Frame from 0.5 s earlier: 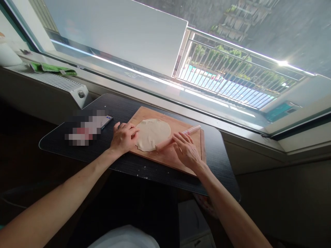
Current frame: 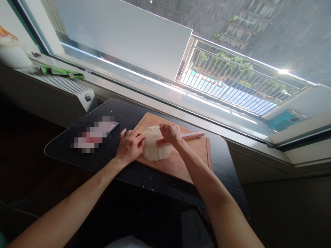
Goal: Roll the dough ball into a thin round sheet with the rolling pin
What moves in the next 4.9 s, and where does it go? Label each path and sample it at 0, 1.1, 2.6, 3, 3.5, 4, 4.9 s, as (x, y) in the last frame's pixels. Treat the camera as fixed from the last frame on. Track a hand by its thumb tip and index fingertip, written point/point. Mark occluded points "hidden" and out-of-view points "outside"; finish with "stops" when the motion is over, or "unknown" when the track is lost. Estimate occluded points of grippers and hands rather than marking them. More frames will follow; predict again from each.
wooden rolling pin: (180, 138) (190, 149) (183, 135) stops
left hand: (143, 140)/(146, 139) (155, 129)/(156, 127) (146, 145)/(147, 146) (147, 146)/(150, 144) stops
right hand: (162, 125)/(162, 132) (178, 149)/(173, 145) (164, 115)/(167, 112) (166, 116)/(166, 116) (164, 113)/(164, 115) (168, 113)/(169, 115) (165, 116)/(165, 117)

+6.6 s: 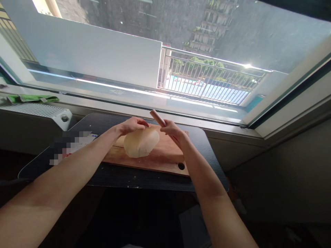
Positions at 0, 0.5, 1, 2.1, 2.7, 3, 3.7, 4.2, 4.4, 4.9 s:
pale flat dough sheet: (142, 143) (148, 142) (147, 150) (147, 150) stops
wooden rolling pin: (169, 130) (167, 130) (174, 141) (182, 151) (180, 152) (179, 150) (178, 153) (179, 147) (176, 158) (179, 150)
left hand: (148, 130)/(149, 129) (137, 137)/(134, 138) (139, 136)/(139, 136) (147, 128)/(148, 128) (136, 151)/(139, 150) (136, 151)/(139, 150) (141, 153)/(140, 150) stops
right hand: (163, 131)/(159, 127) (160, 133)/(159, 131) (164, 137)/(165, 137) (167, 143)/(169, 143) (159, 132)/(161, 130) (158, 130)/(160, 128) (152, 134)/(155, 131) (160, 129)/(164, 127) (153, 134)/(156, 130) (158, 130)/(160, 127)

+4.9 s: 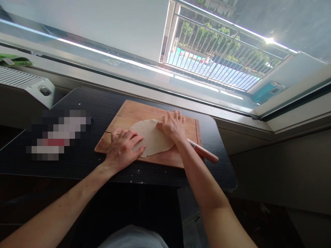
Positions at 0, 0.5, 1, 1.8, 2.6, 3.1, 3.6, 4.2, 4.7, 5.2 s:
wooden rolling pin: (187, 141) (187, 137) (185, 142) (183, 145) (182, 148) (187, 136) (184, 130) (186, 134) (188, 137) (187, 148)
left hand: (143, 145)/(143, 140) (143, 145)/(142, 140) (143, 144)/(142, 140) (143, 145)/(143, 140) (143, 145)/(143, 141) (151, 121)/(146, 122) (155, 125)/(147, 126) (151, 129)/(143, 128) (151, 123)/(149, 124) (143, 141)/(145, 140)
right hand: (164, 117)/(167, 113) (168, 113)/(171, 111) (162, 118)/(164, 116) (158, 120)/(161, 118) (155, 121)/(161, 113) (174, 126)/(175, 127) (178, 129)/(176, 125) unknown

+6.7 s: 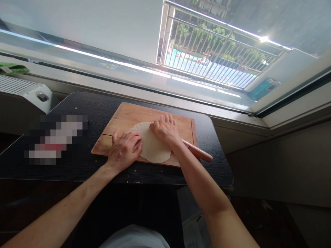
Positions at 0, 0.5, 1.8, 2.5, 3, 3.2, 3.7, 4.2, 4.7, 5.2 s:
wooden rolling pin: (181, 142) (181, 140) (190, 145) (188, 143) (186, 147) (185, 145) (182, 147) (180, 148) (185, 140) (193, 141)
left hand: (141, 143)/(142, 141) (141, 143)/(142, 141) (141, 142)/(142, 140) (141, 143)/(143, 144) (140, 144)/(143, 145) (141, 143)/(142, 145) (140, 143)/(142, 144) (141, 143)/(142, 145) (140, 144)/(143, 145) (139, 126)/(136, 127)
right hand: (154, 123)/(159, 118) (154, 118)/(157, 122) (156, 122)/(161, 115) (154, 119)/(161, 111) (153, 118)/(159, 112) (151, 118)/(156, 111) unknown

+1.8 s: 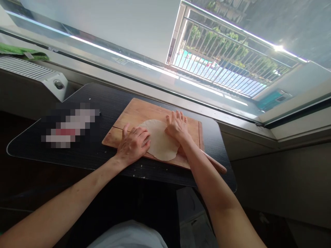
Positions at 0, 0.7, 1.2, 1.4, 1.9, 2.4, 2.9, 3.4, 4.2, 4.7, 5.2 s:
pale flat dough sheet: (160, 140) (160, 139) (159, 140) (158, 140) (159, 140) (157, 142) (159, 139) (157, 139) (153, 135) (152, 135) (156, 133)
wooden rolling pin: (195, 148) (194, 146) (192, 149) (190, 148) (188, 149) (185, 150) (191, 143) (198, 145) (184, 138) (183, 138) (185, 131)
left hand: (149, 140)/(150, 138) (149, 140)/(150, 142) (148, 141)/(150, 143) (148, 141)/(150, 143) (148, 141)/(150, 142) (148, 141)/(150, 143) (148, 141)/(150, 143) (148, 124)/(144, 125) (143, 133)/(143, 135) (143, 136)/(146, 135) (143, 136)/(146, 136)
right hand: (165, 122)/(170, 115) (163, 119)/(170, 111) (162, 117)/(168, 113) (160, 117)/(165, 111) unknown

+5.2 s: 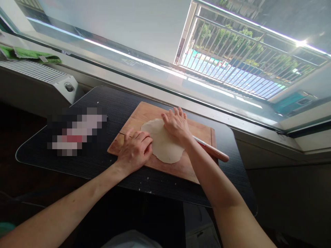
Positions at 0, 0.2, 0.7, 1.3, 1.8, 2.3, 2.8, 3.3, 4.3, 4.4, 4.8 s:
wooden rolling pin: (195, 140) (195, 142) (191, 148) (193, 141) (191, 147) (194, 140) (193, 140) (188, 145) (191, 140) (186, 145) (195, 134)
left hand: (150, 144)/(153, 144) (149, 144)/(153, 144) (150, 144)/(152, 145) (150, 144)/(152, 143) (150, 144)/(152, 145) (150, 144)/(153, 143) (150, 144)/(152, 144) (150, 144)/(152, 144) (149, 144)/(152, 143) (149, 144)/(152, 144) (148, 124)/(149, 124)
right hand: (163, 116)/(167, 112) (162, 118)/(164, 115) (156, 118)/(162, 113) (162, 114)/(168, 113) (156, 118)/(157, 114) (158, 116)/(164, 110) (159, 118)/(161, 111) (157, 115)/(162, 109) (161, 112)/(167, 106) (154, 116)/(161, 107) (179, 108)/(180, 108)

